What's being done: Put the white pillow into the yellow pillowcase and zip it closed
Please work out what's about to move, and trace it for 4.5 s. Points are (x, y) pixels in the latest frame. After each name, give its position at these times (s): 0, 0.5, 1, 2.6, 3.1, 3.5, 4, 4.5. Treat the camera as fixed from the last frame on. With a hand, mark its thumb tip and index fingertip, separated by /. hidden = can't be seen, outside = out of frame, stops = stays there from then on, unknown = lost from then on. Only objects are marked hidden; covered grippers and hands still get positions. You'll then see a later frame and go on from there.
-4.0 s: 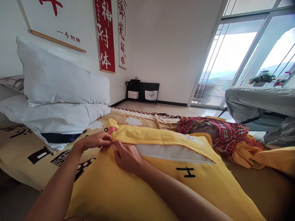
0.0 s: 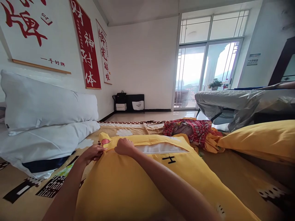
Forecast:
pillow in yellow rabbit-print pillowcase: (147, 178) (149, 177) (141, 177) (144, 175) (143, 176) (144, 176) (146, 177) (148, 174)
left hand: (109, 149)/(100, 152) (110, 151)/(101, 152) (108, 145)/(97, 147) (105, 144)/(97, 149) (105, 147)/(99, 151) (107, 148)/(99, 152) (123, 150)/(125, 145) (128, 140)/(128, 143)
right hand: (118, 150)/(118, 147) (129, 148)/(129, 148) (130, 145)/(129, 144) (188, 146)/(193, 150) (190, 149)/(194, 156) (192, 152)/(195, 157) (184, 149)/(182, 150) (181, 147)/(180, 146)

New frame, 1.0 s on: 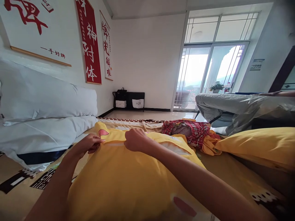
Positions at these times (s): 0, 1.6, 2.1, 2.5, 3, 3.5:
pillow in yellow rabbit-print pillowcase: (137, 175) (141, 173) (140, 174) (141, 174) (143, 174) (144, 172)
left hand: (106, 142)/(95, 143) (103, 140)/(94, 144) (103, 143)/(96, 146) (105, 143)/(96, 148) (121, 147)/(123, 142) (126, 138)/(126, 141)
right hand: (128, 142)/(128, 141) (186, 146)/(191, 151) (188, 150)/(192, 157) (190, 153)/(193, 158) (182, 150)/(180, 150) (180, 147)/(178, 146)

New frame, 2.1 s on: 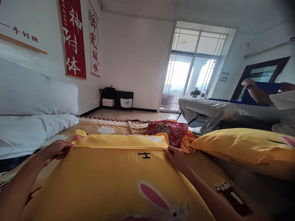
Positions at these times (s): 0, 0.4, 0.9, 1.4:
left hand: (77, 146)/(68, 150) (80, 147)/(67, 152) (99, 150)/(102, 144) (105, 139)/(106, 142)
right hand: (167, 150)/(170, 156) (169, 152)/(171, 158) (161, 150)/(160, 150) (160, 147)/(158, 146)

